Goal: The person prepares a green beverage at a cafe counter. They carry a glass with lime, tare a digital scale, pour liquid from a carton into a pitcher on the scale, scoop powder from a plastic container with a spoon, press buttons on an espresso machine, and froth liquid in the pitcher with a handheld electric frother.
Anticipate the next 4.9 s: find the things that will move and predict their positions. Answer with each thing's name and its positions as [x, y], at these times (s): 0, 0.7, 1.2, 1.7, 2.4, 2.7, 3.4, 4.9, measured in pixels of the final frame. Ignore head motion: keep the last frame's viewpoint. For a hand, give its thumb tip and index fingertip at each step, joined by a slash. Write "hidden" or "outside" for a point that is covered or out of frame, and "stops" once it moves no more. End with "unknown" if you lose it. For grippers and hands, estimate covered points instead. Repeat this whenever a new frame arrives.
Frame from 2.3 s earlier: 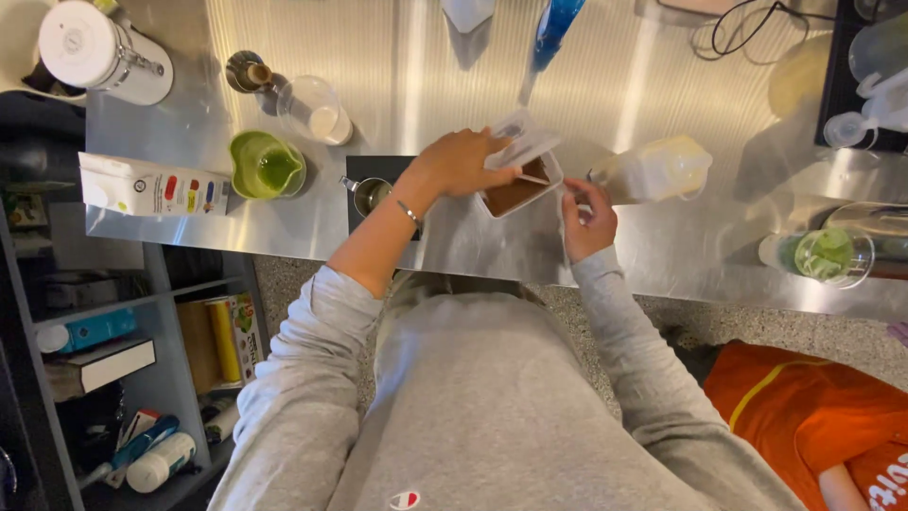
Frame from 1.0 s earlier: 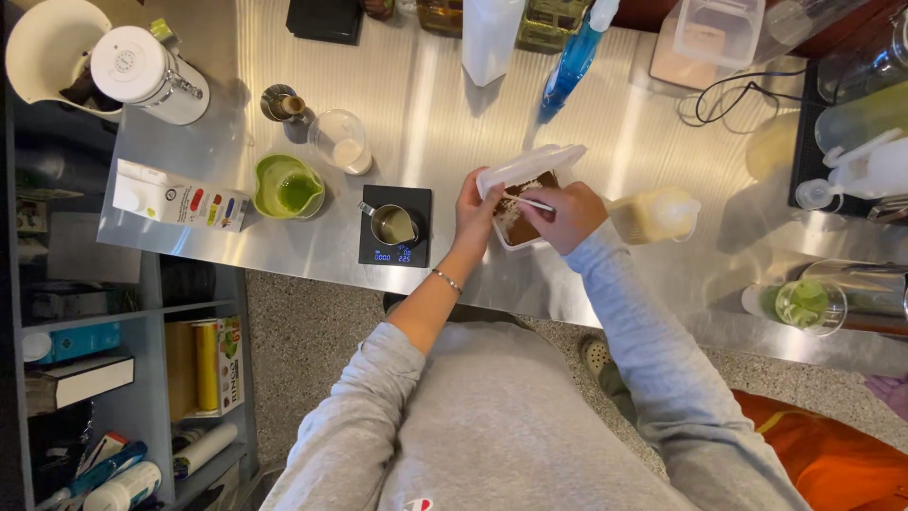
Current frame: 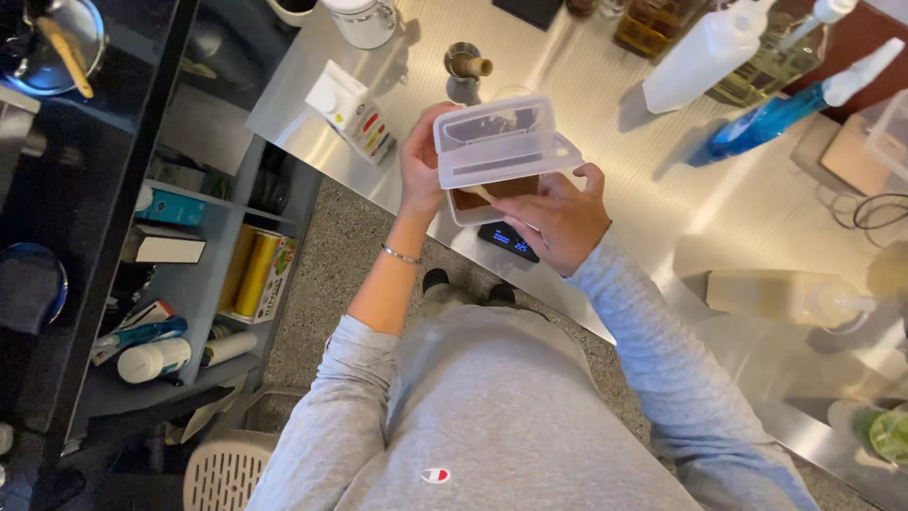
clear plastic powder container with hinged lid: [497, 168] [431, 145] [419, 122] [435, 124] [441, 100] [449, 106] [444, 99] [511, 140]
long white plastic spoon: [490, 197] [469, 171] [470, 168] [472, 165] hidden hidden [524, 134] [567, 183]
left hand: [473, 154]/[459, 113] [404, 151]/[375, 111] [389, 125]/[352, 81] [403, 122]/[369, 82] [424, 130]/[373, 92] [423, 132]/[384, 91] [420, 137]/[373, 84] [489, 161]/[458, 112]
right hand: [512, 220]/[497, 198] [458, 168]/[459, 158] [451, 169]/[440, 157] [458, 162]/[450, 145] [487, 128]/[494, 124] [488, 142]/[490, 138] [506, 129]/[507, 122] [547, 187]/[568, 162]

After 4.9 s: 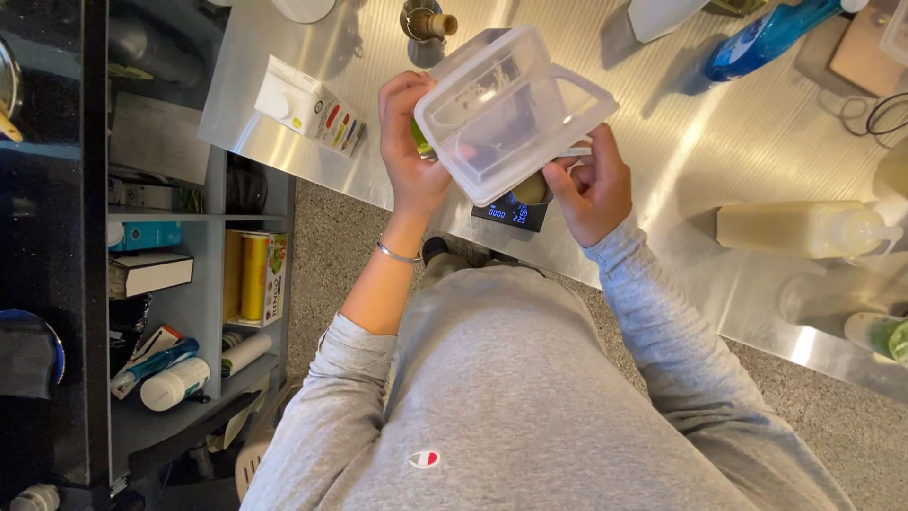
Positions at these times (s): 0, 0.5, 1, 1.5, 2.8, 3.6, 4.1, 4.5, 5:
clear plastic powder container with hinged lid: [504, 116] [462, 112] [468, 109] [485, 126] [490, 147] [449, 144] [442, 144] [449, 147] [483, 166]
long white plastic spoon: [570, 152] [542, 118] [547, 128] hidden [563, 170] [583, 185] [565, 198] [592, 192] [525, 165]
left hand: [483, 145]/[437, 93] [437, 143]/[384, 83] [439, 141]/[391, 86] [456, 156]/[411, 96] [465, 157]/[430, 109] [426, 153]/[385, 117] [422, 155]/[380, 118] [424, 152]/[387, 116] [460, 156]/[435, 124]
right hand: [549, 161]/[568, 128] [563, 234]/[567, 218] [592, 219]/[586, 212] [566, 144]/[580, 169] [598, 164]/[584, 182] [630, 187]/[621, 198] [590, 209]/[595, 209] [657, 204]/[654, 208] [538, 192]/[538, 176]

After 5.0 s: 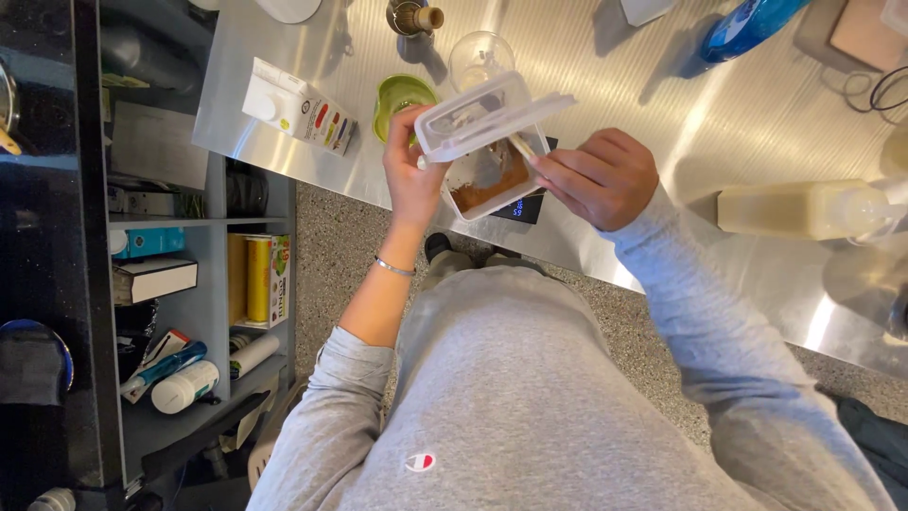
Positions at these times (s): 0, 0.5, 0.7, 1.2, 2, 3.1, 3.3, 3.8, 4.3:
clear plastic powder container with hinged lid: [484, 153] [477, 149] [478, 144] [485, 150] [508, 151] [440, 165] [443, 161] [465, 165] [488, 181]
long white plastic spoon: [525, 150] [503, 153] hidden hidden hidden [557, 180] [564, 179] [587, 175] [516, 193]
left hand: [459, 144]/[434, 113] [459, 144]/[431, 112] [469, 145]/[432, 108] [471, 160]/[432, 112] [481, 155]/[451, 112] [415, 165]/[384, 140] [415, 162]/[386, 136] [433, 163]/[408, 136] [458, 167]/[437, 136]
right hand: [539, 177]/[538, 161] [514, 182]/[514, 170] [504, 159]/[509, 151] [575, 143]/[578, 140] [561, 157]/[547, 157] [584, 190]/[591, 190] [586, 189]/[593, 190] [666, 177]/[651, 177] [525, 209]/[521, 188]

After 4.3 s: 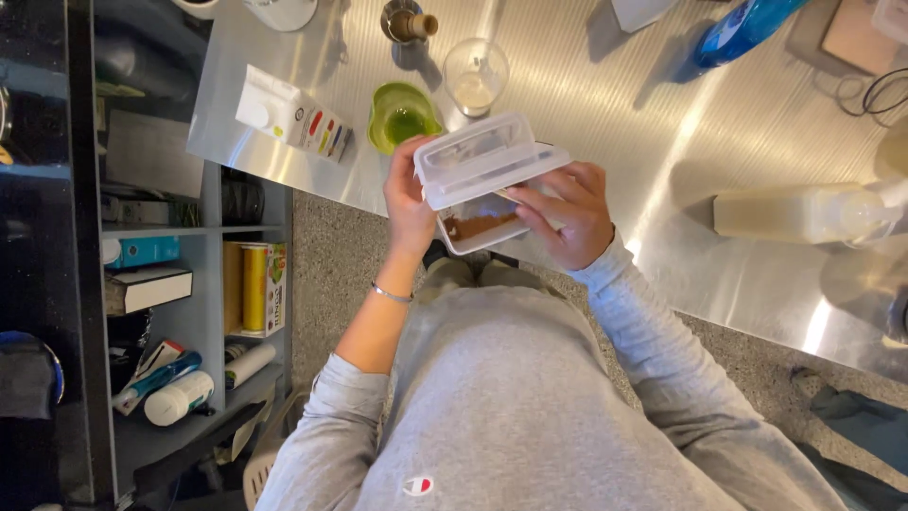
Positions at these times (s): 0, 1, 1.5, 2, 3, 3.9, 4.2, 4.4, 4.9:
clear plastic powder container with hinged lid: [482, 185] [672, 169] [659, 167] [602, 234] hidden hidden hidden hidden hidden
long white plastic spoon: [511, 196] [662, 176] hidden hidden hidden hidden hidden hidden hidden
left hand: [452, 171]/[430, 140] [545, 175]/[532, 133] [482, 212]/[471, 188] [407, 305]/[398, 285] outside outside outside outside outside
right hand: [519, 212]/[515, 191] [687, 196]/[709, 177] [630, 191]/[647, 169] [482, 257]/[482, 235] outside outside outside outside outside

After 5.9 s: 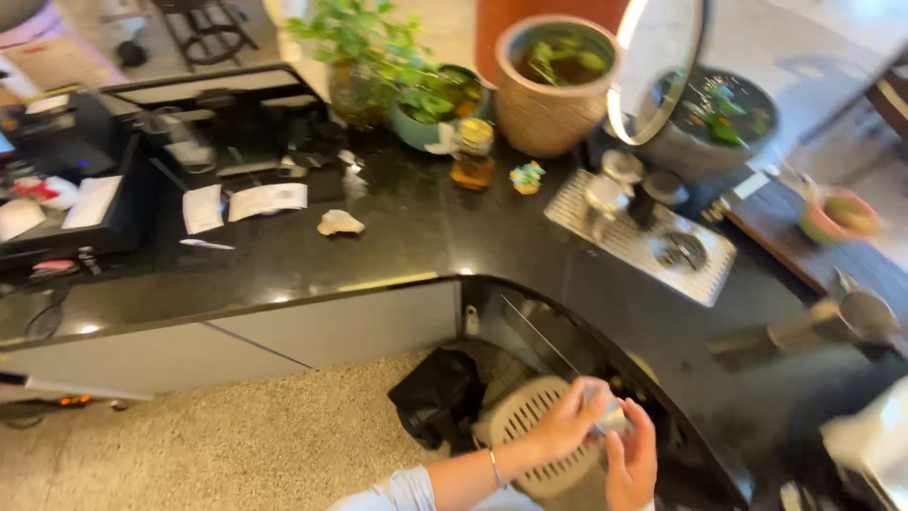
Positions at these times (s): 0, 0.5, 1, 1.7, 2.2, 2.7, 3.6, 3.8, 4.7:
small steel cup with handle: [607, 413] [680, 419] outside outside outside outside outside outside outside
left hand: [602, 401]/[609, 400] [679, 409]/[690, 394] outside outside outside outside outside outside [803, 446]/[798, 424]
right hand: [612, 434]/[628, 404] [681, 460]/[670, 456] outside outside outside outside outside outside outside

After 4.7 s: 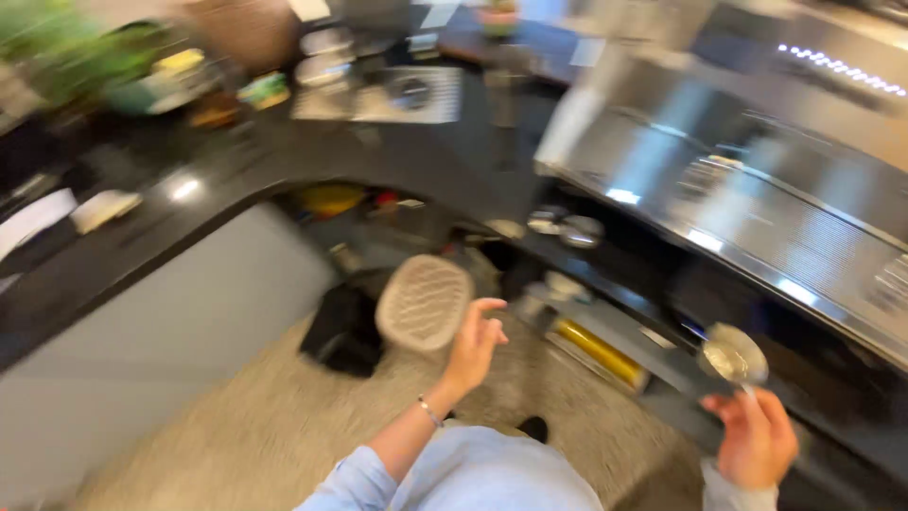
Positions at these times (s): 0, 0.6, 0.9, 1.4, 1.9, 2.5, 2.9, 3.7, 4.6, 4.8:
small steel cup with handle: [733, 355] [587, 290] [630, 343] [812, 438] outside outside outside outside outside outside
left hand: [497, 321]/[499, 304] [429, 343]/[434, 330] [489, 328]/[494, 320] [689, 378]/[694, 379] outside outside outside outside outside outside
right hand: [750, 399]/[737, 402] [610, 331]/[601, 330] [641, 388]/[634, 379] [803, 485]/[788, 475] outside outside outside outside outside outside

